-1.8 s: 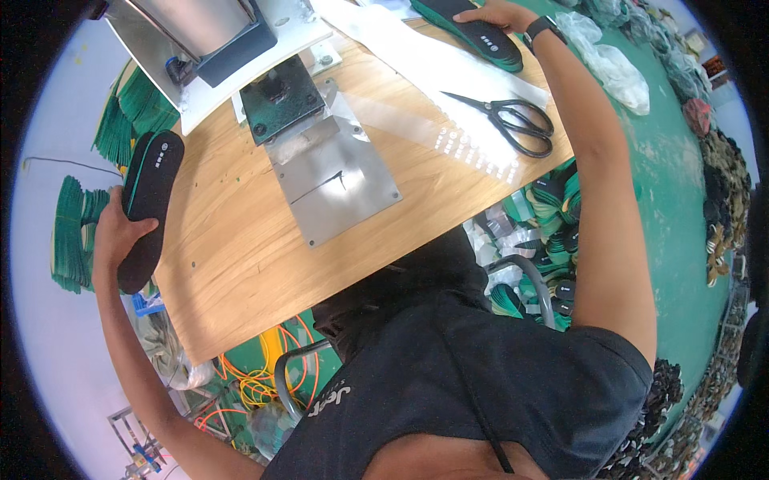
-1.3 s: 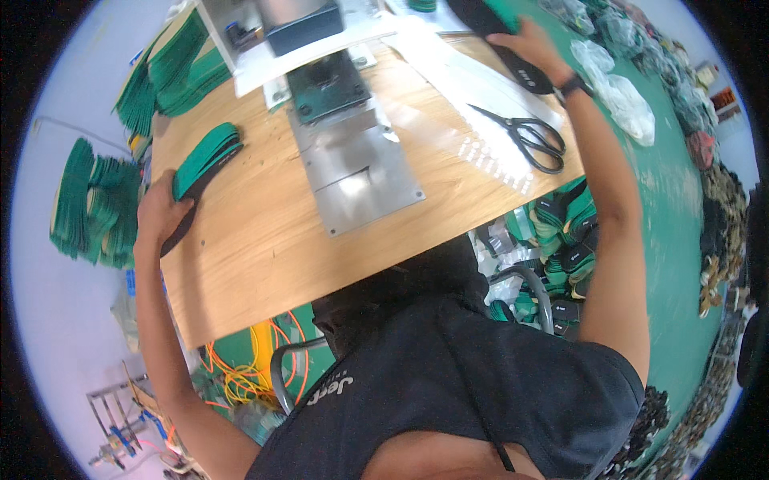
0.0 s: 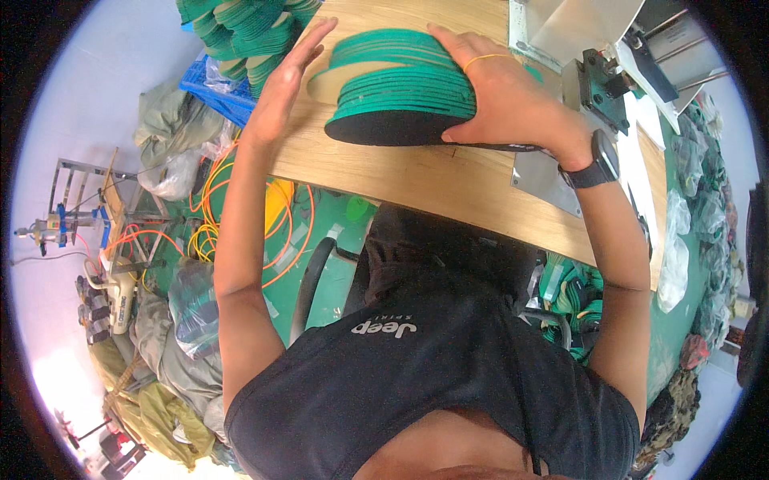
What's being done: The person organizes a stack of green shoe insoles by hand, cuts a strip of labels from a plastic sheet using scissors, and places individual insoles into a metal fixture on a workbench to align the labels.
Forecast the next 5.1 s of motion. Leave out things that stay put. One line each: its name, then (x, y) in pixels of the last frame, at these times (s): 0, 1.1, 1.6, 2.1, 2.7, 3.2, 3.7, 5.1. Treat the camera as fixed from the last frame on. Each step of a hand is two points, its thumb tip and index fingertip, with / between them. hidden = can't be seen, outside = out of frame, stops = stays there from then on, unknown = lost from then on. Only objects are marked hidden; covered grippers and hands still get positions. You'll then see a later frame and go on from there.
stack of green and black insoles: (390, 50) (363, 278) (490, 306) (624, 234) (661, 296) (667, 280) (649, 352) hidden
stack of green and black insoles: (402, 106) (413, 333) (495, 356) (603, 259) (662, 302) (669, 283) (649, 356) hidden
yellow rubber band: (485, 58) (481, 222) (573, 262) (622, 234) (646, 317) (684, 271) (646, 363) hidden
left hand: (295, 70)/(331, 23) (472, 186)/(485, 180) (607, 260)/(611, 240) (585, 222)/(583, 221) (589, 312)/(605, 295) (657, 314)/(681, 237) outside outside
right hand: (450, 123)/(442, 28) (467, 338)/(421, 242) (520, 369)/(523, 280) (593, 286)/(656, 249) (692, 318)/(727, 294) (668, 321)/(686, 292) (637, 364)/(644, 366) (666, 309)/(687, 295)

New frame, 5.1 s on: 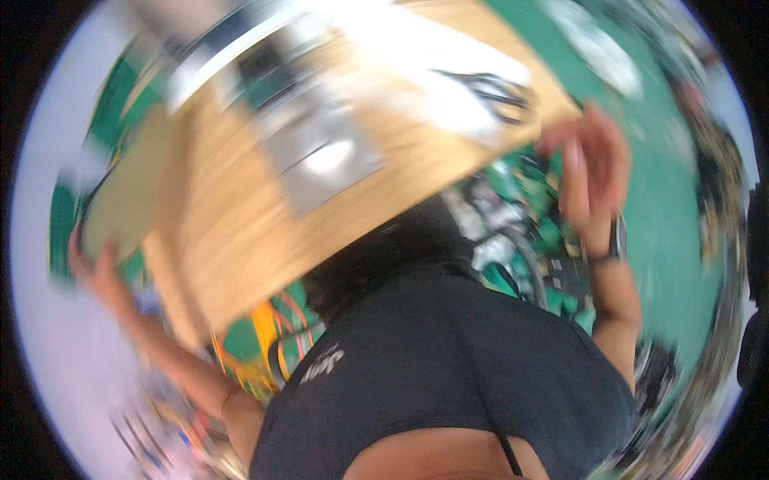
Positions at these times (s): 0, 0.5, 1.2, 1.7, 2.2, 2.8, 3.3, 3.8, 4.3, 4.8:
banded bundle of green insoles: (130, 192) (195, 254) (187, 287) (188, 285) (187, 283) (192, 288) (187, 277) (160, 197) (151, 201) (151, 201)
loose stack of black-topped green insoles: hidden hidden hidden hidden hidden hidden hidden (202, 238) (155, 236) (214, 262)
left hand: (109, 229)/(84, 216) (195, 270)/(165, 251) (179, 276)/(153, 248) (176, 269)/(159, 243) (180, 267)/(161, 240) (184, 259)/(166, 240) (185, 259)/(157, 228) (140, 191)/(130, 197) (193, 290)/(149, 256) (215, 290)/(178, 263)
right hand: (570, 145)/(580, 104) (199, 288)/(193, 235) (198, 305)/(181, 228) (211, 292)/(187, 223) (208, 255)/(199, 191) (183, 289)/(158, 224) (216, 240)/(188, 187) (232, 241)/(190, 207) (208, 265)/(157, 203) (249, 253)/(203, 222)

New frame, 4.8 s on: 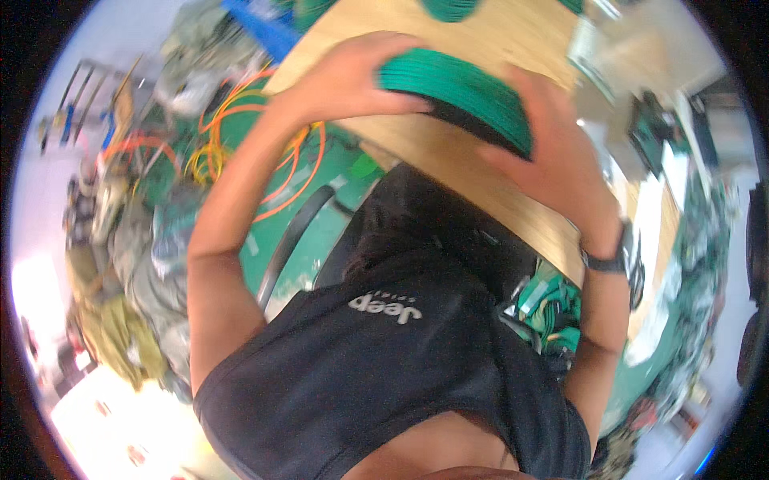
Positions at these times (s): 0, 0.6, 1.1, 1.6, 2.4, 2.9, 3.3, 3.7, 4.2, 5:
loose stack of black-topped green insoles: (463, 98) (501, 118) (506, 126) (498, 140) (503, 157) (518, 155) (543, 164) (545, 159) (530, 147) (541, 120)
left hand: (408, 101)/(429, 43) (452, 121)/(461, 52) (452, 126)/(456, 63) (448, 144)/(458, 78) (445, 159)/(459, 92) (466, 117)/(468, 74) (486, 105)/(486, 66) (471, 146)/(491, 70) (447, 121)/(493, 48) (461, 92)/(491, 27)
right hand: (502, 148)/(518, 81) (545, 187)/(567, 121) (546, 180)/(570, 144) (542, 196)/(572, 149) (554, 216)/(578, 176) (568, 224)/(591, 197) (583, 222)/(608, 198) (569, 232)/(604, 196) (566, 223)/(601, 191) (580, 188)/(612, 161)

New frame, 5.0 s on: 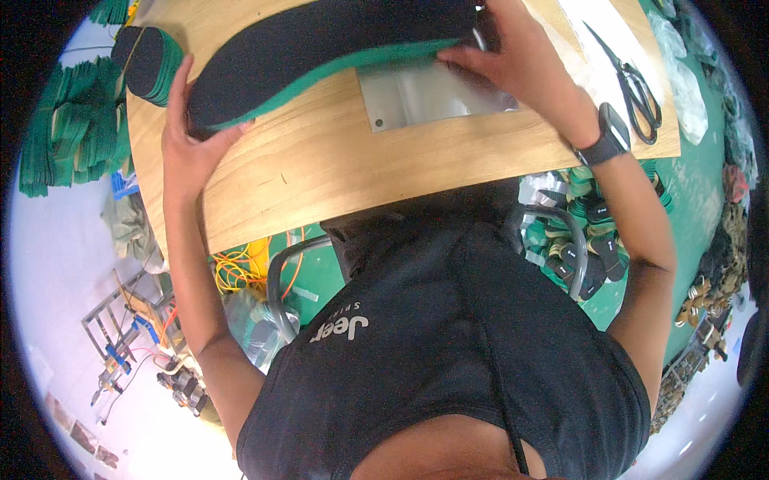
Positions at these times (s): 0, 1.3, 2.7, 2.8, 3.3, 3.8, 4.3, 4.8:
black scissors: (632, 89) (632, 89) (624, 74) (627, 71) (596, 193) (581, 192) (576, 195) (565, 195)
translucent strip of printed labels: hidden (559, 41) (514, 113) (517, 108) (510, 116) (523, 130) (518, 147) (499, 165)
left hand: (250, 118)/(195, 54) (196, 159)/(190, 132) (539, 73)/(536, 79) (541, 73)/(539, 79) (529, 78)/(528, 87) (542, 99)/(538, 107) (548, 119)/(541, 127) (538, 138)/(532, 140)
right hand: (459, 54)/outside (566, 49)/(568, 39) (645, 98)/(654, 82) (649, 98)/(661, 78) (624, 243)/(600, 175) (601, 259)/(563, 173) (594, 256)/(557, 173) (563, 243)/(558, 180)

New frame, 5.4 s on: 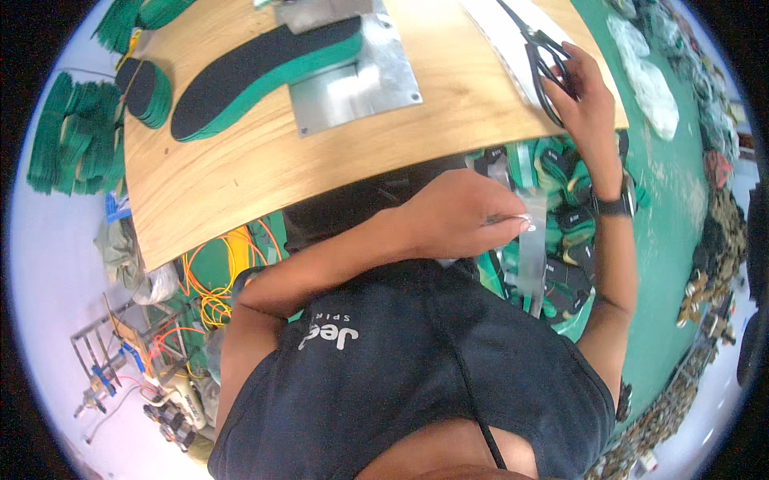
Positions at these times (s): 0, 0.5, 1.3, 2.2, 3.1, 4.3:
black scissors: (538, 54) (500, 26) stops
translucent strip of printed labels: (531, 246) (366, 157) (346, 83) (339, 79) (344, 70) (342, 61)
left hand: (507, 222)/(505, 217) (336, 117)/(359, 107) (278, 85)/(270, 38) (275, 78)/(267, 33) (224, 72)/(230, 63) (217, 68)/(224, 57)
right hand: (545, 81)/(559, 49) (372, 148)/(375, 148) (344, 51)/(340, 70) (349, 56)/(345, 76) (348, 52)/(349, 74) (355, 54)/(360, 82)

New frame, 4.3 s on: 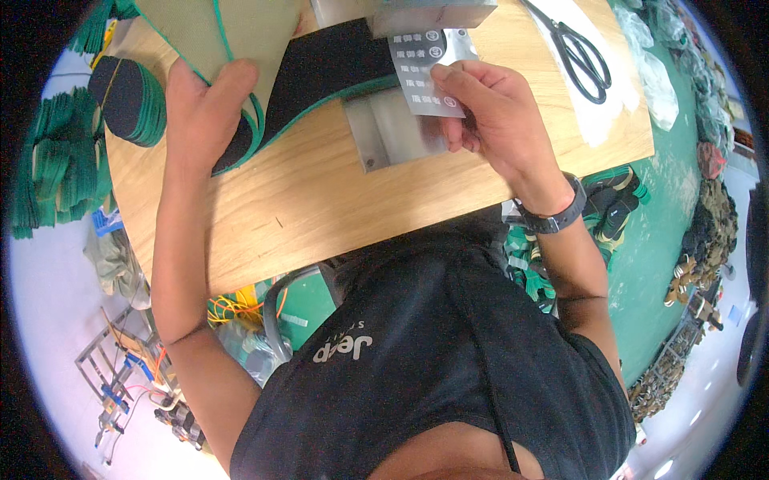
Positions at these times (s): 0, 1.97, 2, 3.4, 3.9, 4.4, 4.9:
translucent strip of printed labels: (425, 72) (407, 76) (407, 78) (407, 69) (441, 49) (404, 47) (448, 62)
left hand: (244, 60)/(250, 43) (296, 74)/(287, 51) (303, 78)/(291, 50) (316, 84)/(301, 49) (282, 63)/(268, 31) (235, 66)/(215, 33) (313, 60)/(288, 30)
right hand: (445, 67)/(447, 103) (430, 68)/(435, 105) (430, 68)/(435, 105) (432, 67)/(429, 97) (472, 56)/(458, 73) (427, 57)/(427, 85) (464, 81)/(460, 79)

